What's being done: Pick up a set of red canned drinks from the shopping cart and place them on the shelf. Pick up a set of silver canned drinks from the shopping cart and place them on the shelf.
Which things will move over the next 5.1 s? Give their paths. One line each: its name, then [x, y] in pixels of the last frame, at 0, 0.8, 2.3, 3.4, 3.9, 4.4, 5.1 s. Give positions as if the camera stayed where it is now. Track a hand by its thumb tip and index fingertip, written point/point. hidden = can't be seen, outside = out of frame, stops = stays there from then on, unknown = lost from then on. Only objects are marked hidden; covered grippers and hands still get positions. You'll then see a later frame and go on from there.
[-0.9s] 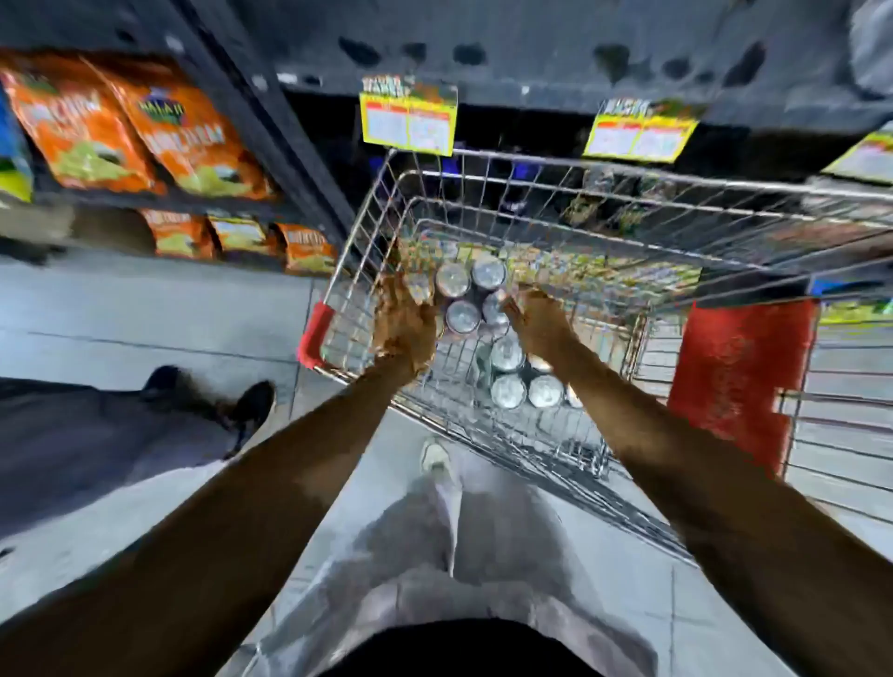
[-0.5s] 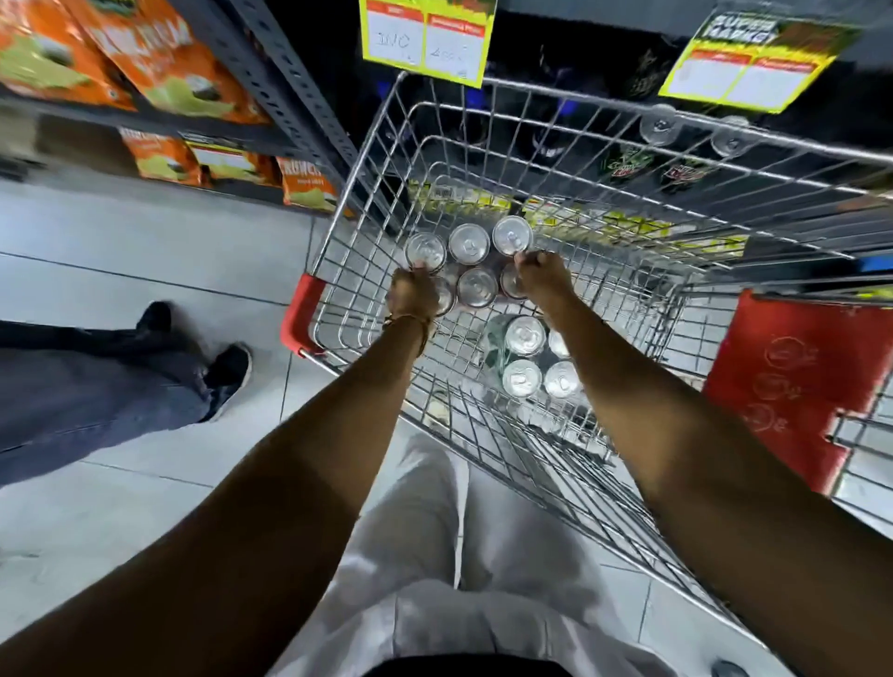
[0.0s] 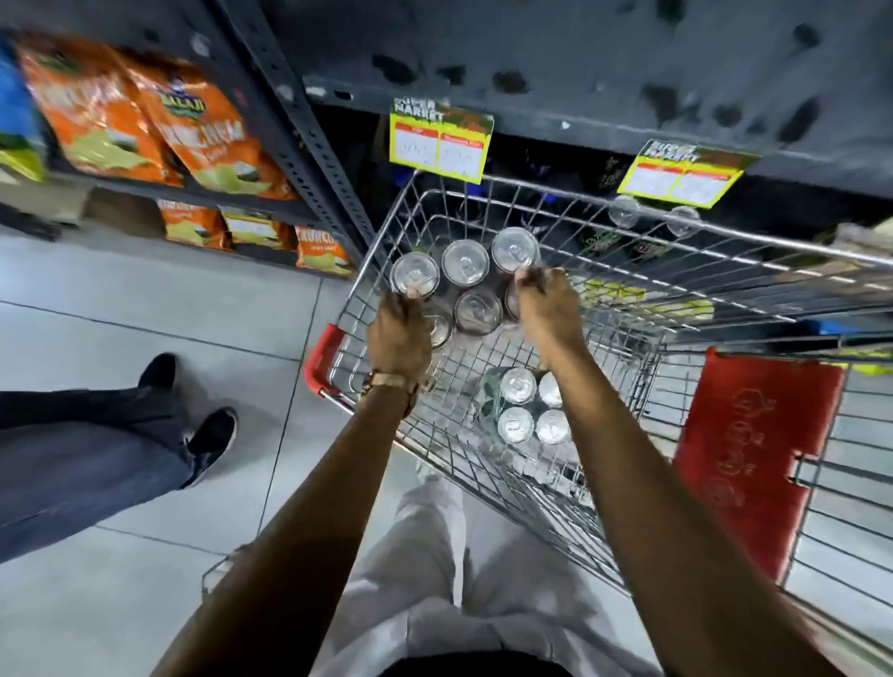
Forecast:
six-pack of red Coca-Cola cans: [470, 290] outside outside stops
six-pack of green cans with silver tops: [537, 409] [537, 409] [531, 408] [638, 306] [836, 6] outside [783, 9]
left hand: [409, 293]/[413, 304] outside [509, 354]/[491, 391] [601, 253]/[563, 285] outside outside outside
right hand: [523, 265]/[512, 292] outside [570, 379]/[579, 380] [716, 327]/[690, 358] outside outside outside

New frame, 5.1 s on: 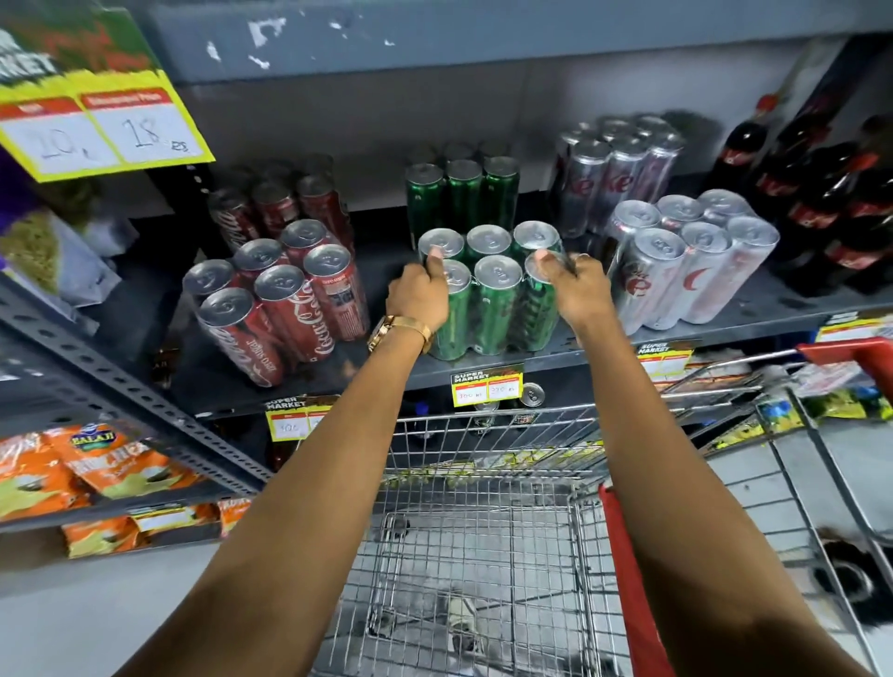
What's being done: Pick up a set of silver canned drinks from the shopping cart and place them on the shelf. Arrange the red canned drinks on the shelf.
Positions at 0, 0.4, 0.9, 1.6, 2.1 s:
six-pack of green cans with silver tops: [491, 286] [496, 282] [510, 280] stops
left hand: [430, 247]/[425, 276] [432, 247]/[426, 274] [359, 286]/[356, 289] [207, 284]/[219, 291] [209, 291]/[227, 301]
right hand: [541, 248]/[545, 268] [546, 243]/[551, 261] [425, 232]/[432, 219] [317, 276]/[339, 298] [323, 276]/[345, 299]

